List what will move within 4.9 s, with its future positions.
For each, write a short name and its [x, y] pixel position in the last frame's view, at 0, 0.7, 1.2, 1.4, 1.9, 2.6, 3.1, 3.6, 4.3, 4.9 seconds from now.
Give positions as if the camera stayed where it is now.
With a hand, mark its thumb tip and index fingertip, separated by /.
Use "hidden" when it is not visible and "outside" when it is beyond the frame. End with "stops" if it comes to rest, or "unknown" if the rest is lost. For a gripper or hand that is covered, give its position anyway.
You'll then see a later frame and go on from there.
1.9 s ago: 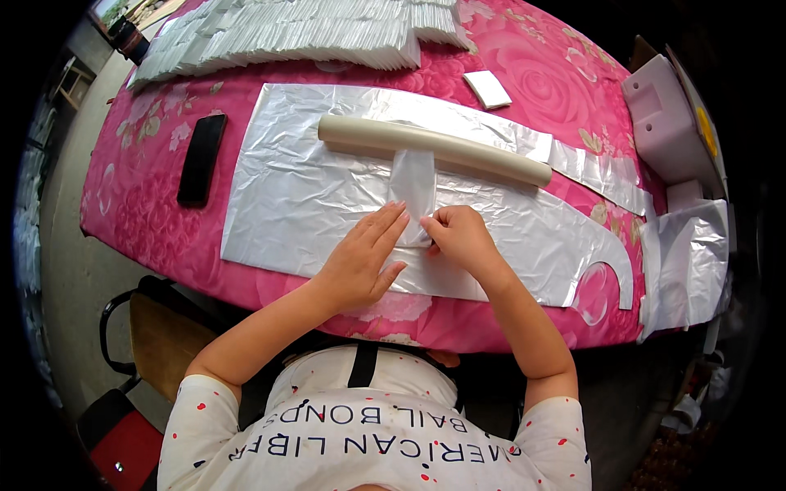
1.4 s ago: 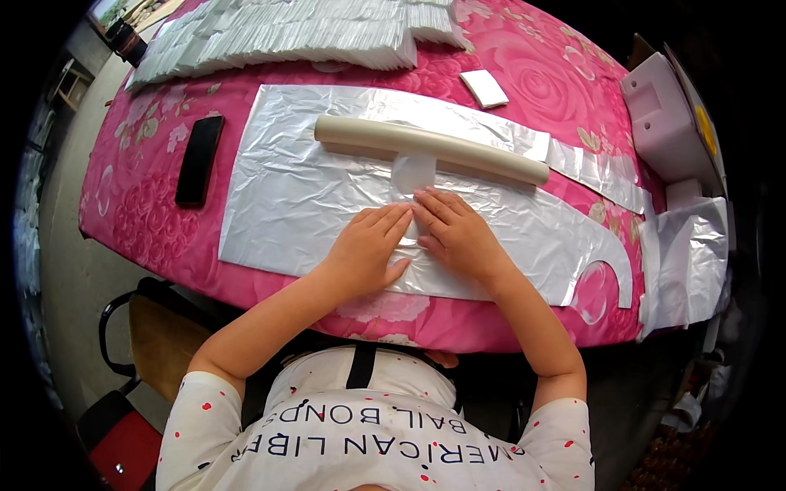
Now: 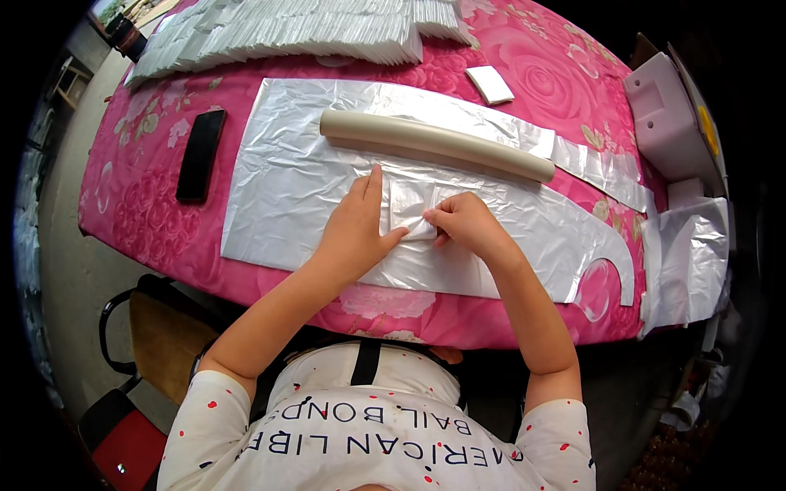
beige plastic tube: [438, 142] [438, 142] [438, 142] [438, 142] [438, 142] [426, 148] [475, 214] [494, 227] stops
thin white plastic apron: [409, 211] [409, 217] [383, 229] [320, 311] [377, 223] [507, 77] stops
thin white plastic apron: hidden hidden hidden hidden [421, 188] [421, 188] [421, 188] [421, 188] [421, 188] [448, 206]
left hand: [401, 225]/[375, 163] [443, 257]/[416, 180] [333, 344]/[343, 338] [307, 328]/[318, 324] [321, 332]/[320, 302] [341, 329]/[347, 303] [479, 289]/[484, 219] [493, 302]/[506, 237] [497, 314]/[503, 250] [497, 312]/[508, 246]
right hand: [426, 213]/[433, 228] [460, 241]/[470, 232] [345, 239]/[357, 195] [288, 330]/[282, 288] [389, 223]/[392, 211] [493, 151]/[501, 133] [486, 285]/[496, 251] [597, 232]/[600, 217] [500, 106]/[491, 95] [602, 256]/[613, 240]

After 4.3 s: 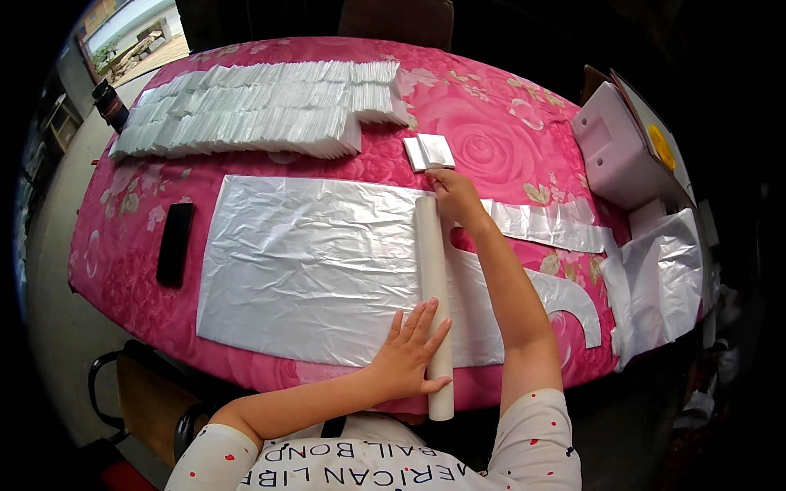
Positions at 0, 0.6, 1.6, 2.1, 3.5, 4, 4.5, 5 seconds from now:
thin white plastic apron: [381, 268] [402, 280] [415, 278] [382, 273] [392, 280] [382, 278] stops
left hand: [448, 379]/[447, 321] [449, 376]/[452, 316] [438, 328]/[437, 322] [291, 294]/[296, 296] [357, 320]/[355, 325] [245, 282]/[246, 288] [369, 307]/[381, 276] [408, 322]/[408, 285]
right hand: [439, 182]/[429, 172] [561, 304]/[572, 286] [409, 373]/[415, 345] [426, 394]/[434, 367] [570, 340]/[569, 335] [422, 411]/[446, 409] [417, 414]/[441, 411] [421, 336]/[433, 348]

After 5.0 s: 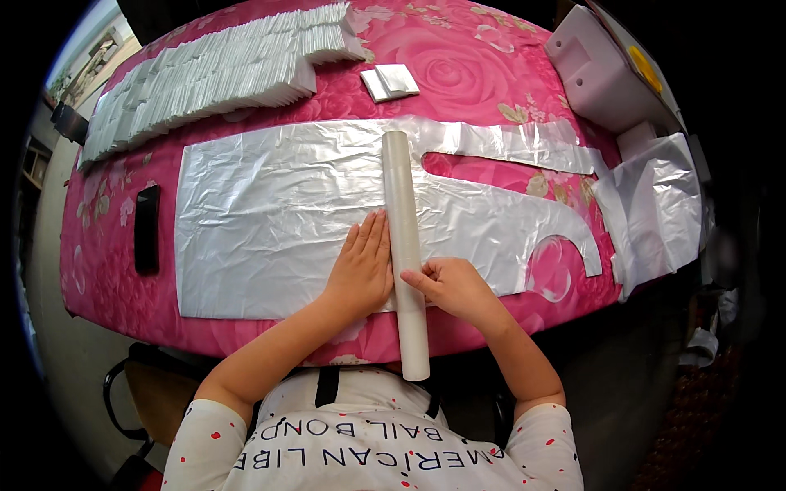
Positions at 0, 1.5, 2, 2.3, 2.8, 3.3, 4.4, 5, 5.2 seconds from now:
beige plastic tube: [407, 250] [403, 242] [403, 242] [408, 252] [378, 247] [244, 254] [285, 270] [292, 313] [292, 313]
thin white plastic apron: [350, 215] [330, 190] [295, 214] [272, 224] [285, 232] [224, 243] [283, 239] [297, 283] [297, 283]
left hand: [389, 262]/[384, 222] [395, 261]/[390, 222] [389, 258]/[387, 216] [344, 155]/[368, 154] [275, 151]/[318, 158] [150, 329]/[177, 318] [266, 333]/[286, 331] [263, 380]/[291, 370] [265, 381]/[292, 370]
right hand: [404, 275]/[421, 288] [214, 157]/[212, 148] [178, 314]/[160, 270] [387, 279]/[379, 237] [362, 314]/[344, 268] [236, 272]/[220, 246] [257, 240]/[276, 222] [337, 187]/[338, 190] [329, 210]/[335, 215]

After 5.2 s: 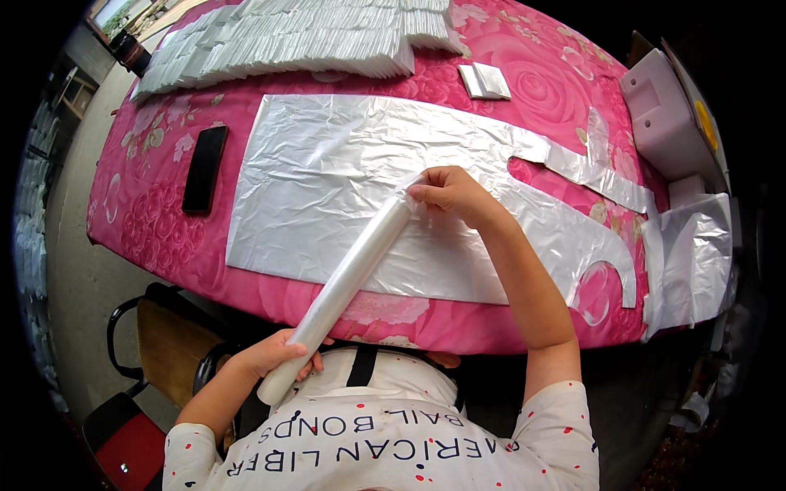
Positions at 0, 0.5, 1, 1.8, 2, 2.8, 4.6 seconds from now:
beige plastic tube: [344, 285] [350, 311] [385, 270] [409, 260] [465, 210] [414, 167] [418, 157]
thin white plastic apron: [364, 255] [472, 206] [415, 219] [403, 221] [401, 231] [401, 234] [407, 225]
left hand: [305, 350]/[330, 343] [289, 380]/[301, 367] [352, 286]/[360, 248] [402, 355]/[403, 298] [402, 355]/[406, 299] [386, 337]/[412, 313] [407, 279]/[401, 228]
right hand: [411, 190]/[414, 196] [533, 150]/[533, 156] [465, 147]/[464, 151] [409, 279]/[397, 248] [463, 219]/[463, 187] [414, 176]/[398, 150] [420, 243]/[429, 211]

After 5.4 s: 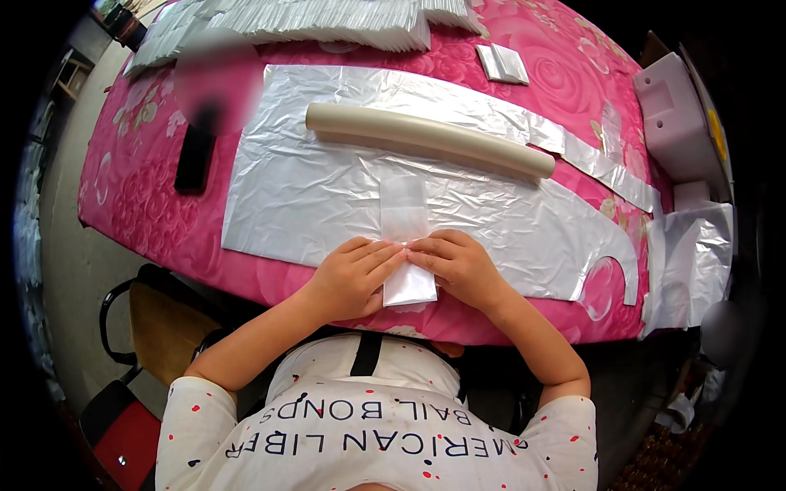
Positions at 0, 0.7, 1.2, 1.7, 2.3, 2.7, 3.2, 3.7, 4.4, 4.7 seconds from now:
beige plastic tube: [432, 137] [432, 137] [432, 137] [432, 137] [432, 137] [432, 137] [432, 137] [432, 137] [432, 137] [446, 163]
thin white plastic apron: [405, 243] [400, 210] [402, 209] [399, 209] [402, 210] [403, 210] [365, 241] [339, 305] [523, 73] [523, 72]
left hand: [379, 279]/[403, 254] [384, 216]/[359, 171] unknown
right hand: [431, 264]/[413, 252] [416, 212]/[427, 229] [415, 213]/[425, 228] [412, 211]/[423, 227] [416, 217]/[428, 231] [449, 239]/[457, 229] [322, 272]/[332, 208] [362, 297]/[367, 292] [514, 89]/[524, 85] [506, 230]/[515, 195]

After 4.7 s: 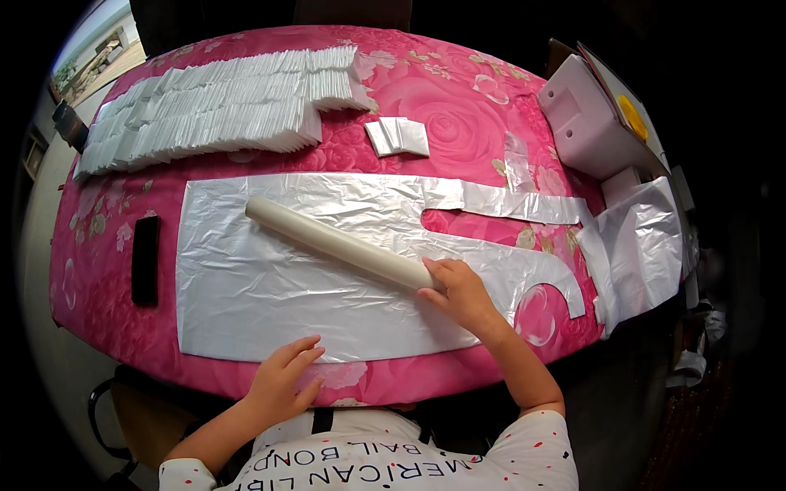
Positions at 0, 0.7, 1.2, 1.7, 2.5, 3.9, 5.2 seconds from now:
beige plastic tube: [350, 249] [409, 300] [411, 301] [413, 299] [415, 300] [408, 303] [416, 308]
thin white plastic apron: [350, 277] [368, 270] [385, 275] [364, 273] [351, 272] [360, 261] [290, 268]
left hand: [320, 384]/[320, 351] [425, 349]/[423, 296] [430, 346]/[430, 298] [272, 312]/[278, 316] [320, 305]/[332, 276] [391, 317]/[390, 279] [347, 221]/[364, 209]
right hand: [422, 294]/[424, 260] [560, 283]/[567, 270] [538, 281]/[545, 280] [383, 398]/[391, 372] [409, 392]/[428, 386] [576, 195]/[567, 181] [373, 326]/[365, 296]

